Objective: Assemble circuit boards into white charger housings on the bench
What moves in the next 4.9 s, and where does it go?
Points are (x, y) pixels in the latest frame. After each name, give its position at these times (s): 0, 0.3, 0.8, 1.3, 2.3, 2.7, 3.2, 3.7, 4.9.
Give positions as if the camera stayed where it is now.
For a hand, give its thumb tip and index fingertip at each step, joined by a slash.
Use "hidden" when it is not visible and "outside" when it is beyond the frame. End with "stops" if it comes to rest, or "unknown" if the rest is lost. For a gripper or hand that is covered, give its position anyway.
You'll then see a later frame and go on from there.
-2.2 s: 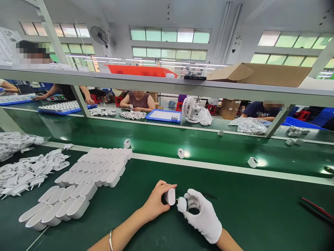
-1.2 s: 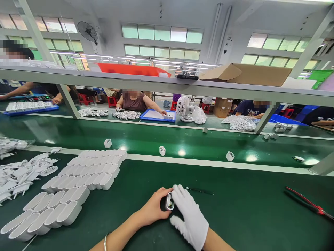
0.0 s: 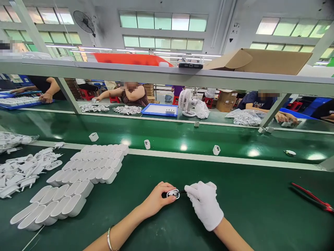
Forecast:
white charger housing: (173, 194) (173, 193) (174, 193) (176, 195) (172, 198) (167, 202) (202, 154) (186, 150) (186, 150)
circuit board with white cap: (290, 153) (290, 153) (290, 153) (290, 153) (290, 153) (290, 153) (290, 153) (290, 153) (187, 200)
black tweezers: (184, 192) (181, 191) (181, 190) (185, 189) (192, 188) (209, 194) stops
left hand: (177, 198)/(179, 196) (178, 196)/(179, 198) (178, 196)/(178, 197) (177, 197)/(178, 196) (177, 199)/(178, 198) (175, 199)/(174, 179) (118, 171)/(115, 166) (109, 169)/(110, 170) (168, 204)/(175, 184)
right hand: (193, 192)/(185, 192) (189, 190)/(183, 192) (188, 190)/(187, 196) (191, 191)/(187, 191) (198, 188)/(196, 194) (175, 204)/(169, 190) (202, 150)/(205, 144) unknown

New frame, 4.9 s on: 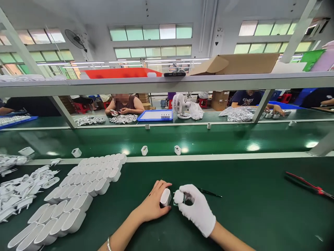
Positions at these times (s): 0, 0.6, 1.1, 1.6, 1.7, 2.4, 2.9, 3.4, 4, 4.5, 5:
white charger housing: (165, 197) (167, 196) (172, 201) (172, 202) (173, 202) (174, 203) (172, 198) stops
circuit board with white cap: (178, 197) (179, 199) (179, 195) (176, 198) (177, 199) (181, 200) (185, 200) stops
left hand: (169, 207)/(174, 187) (166, 206)/(170, 176) (175, 210)/(178, 194) (170, 208)/(179, 191) (170, 209)/(179, 191) (171, 208)/(181, 192) (167, 205)/(178, 188) (170, 205)/(178, 187) (170, 206)/(181, 191) stops
right hand: (181, 202)/(180, 191) (182, 204)/(181, 194) (185, 201)/(181, 193) (185, 204)/(178, 202) (185, 204)/(178, 203) (187, 204)/(178, 194) (189, 205)/(184, 202) (189, 203)/(185, 203) (187, 204)/(182, 197) (188, 203)/(185, 206) (187, 203)/(182, 206)

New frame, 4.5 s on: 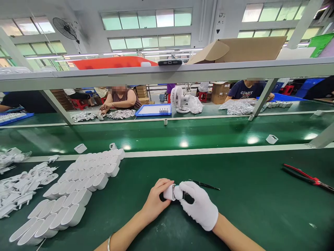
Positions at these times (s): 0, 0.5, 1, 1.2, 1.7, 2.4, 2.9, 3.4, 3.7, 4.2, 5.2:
white charger housing: (170, 192) (173, 194) (174, 195) (174, 197) (166, 193) (165, 200) (165, 201) (164, 201) (166, 204) (163, 201) (190, 143)
circuit board with white cap: (177, 192) (177, 194) (173, 196) (172, 196) (171, 193) (174, 200) (172, 198) (172, 199) (173, 201) (174, 197) hidden
black tweezers: (205, 185) (205, 185) (205, 185) (205, 185) (184, 185) (182, 194) (185, 193) (179, 196) hidden hidden (230, 174)
left hand: (168, 197)/(176, 182) (168, 198)/(177, 184) (175, 205)/(175, 184) (169, 207)/(178, 188) (173, 201)/(177, 193) (174, 203)/(181, 199) (171, 204)/(179, 193) (171, 204)/(180, 193) (171, 208)/(181, 197) (173, 207)/(180, 200) (135, 173)/(141, 170)
right hand: (185, 196)/(182, 199) (184, 197)/(178, 199) (179, 215)/(170, 195) (191, 184)/(188, 174) (191, 186)/(185, 186) (195, 196)/(188, 199) (193, 193)/(191, 199) (188, 196)/(182, 197) (188, 198)/(186, 202) (183, 200)/(178, 187) (194, 168)/(193, 163)

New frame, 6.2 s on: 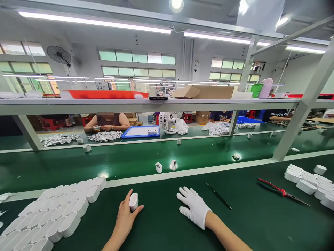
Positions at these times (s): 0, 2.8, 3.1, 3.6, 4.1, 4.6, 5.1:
white charger housing: (134, 202) (133, 205) (132, 205) (131, 208) (149, 202) (157, 200) (161, 194)
circuit board with white cap: (236, 158) (236, 158) (236, 158) (236, 158) (236, 158) (172, 183) (165, 181)
left hand: (141, 203)/(132, 191) (138, 208)/(133, 203) (142, 206)/(133, 192) (98, 211)/(98, 199) (149, 199)/(151, 186) (155, 209)/(154, 182) (157, 206)/(157, 182)
right hand: (180, 211)/(176, 197) (173, 195)/(177, 189) (173, 193)/(177, 187) (175, 196)/(174, 187) (189, 165)/(196, 159) (180, 194)/(182, 189) (177, 200)/(179, 190)

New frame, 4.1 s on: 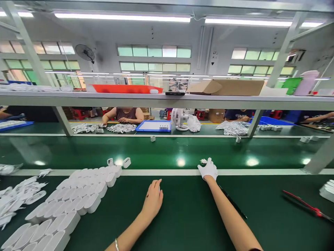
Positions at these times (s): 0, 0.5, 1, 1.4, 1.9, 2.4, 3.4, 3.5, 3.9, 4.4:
white charger housing: (161, 196) (167, 193) (171, 189) (167, 196) (173, 201) (173, 201) (172, 201) (172, 200) (173, 202) (171, 200)
circuit board with white cap: (204, 162) (190, 188) (185, 188) (179, 191) (176, 191) (177, 190) (178, 190) (178, 190) (178, 192) (173, 192)
left hand: (159, 191)/(162, 180) (165, 201)/(164, 176) (167, 199)/(167, 177) (168, 195)/(172, 191) (171, 205)/(176, 192) (171, 201)/(177, 193) (172, 201)/(176, 194) (172, 201)/(176, 193) (173, 202)/(178, 196) (177, 202)/(177, 194)
right hand: (200, 164)/(208, 159) (190, 191)/(192, 187) (187, 198)/(190, 188) (181, 205)/(183, 193) (184, 206)/(180, 194) (184, 205)/(178, 196) (182, 203)/(178, 195) (182, 203)/(178, 196) (181, 207)/(176, 198) (179, 212)/(173, 192)

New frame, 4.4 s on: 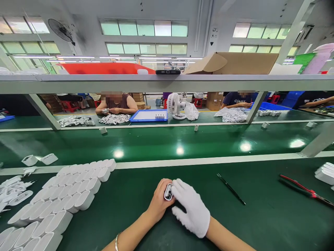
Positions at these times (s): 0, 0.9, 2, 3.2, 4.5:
white charger housing: (169, 192) (173, 193) (177, 198) (177, 200) (187, 168)
circuit board with white cap: (169, 192) (173, 192) (177, 198) (177, 200) hidden
black tweezers: (231, 189) (221, 181) (186, 189) (184, 196) (192, 190)
left hand: (176, 194)/(175, 186) (177, 196)/(181, 186) (176, 205)/(182, 182) (174, 208)/(186, 193) (178, 206)/(174, 175)
right hand: (177, 205)/(171, 186) (228, 185)/(226, 187) (192, 190)/(187, 192) (188, 197)/(186, 201) (183, 170)/(184, 166)

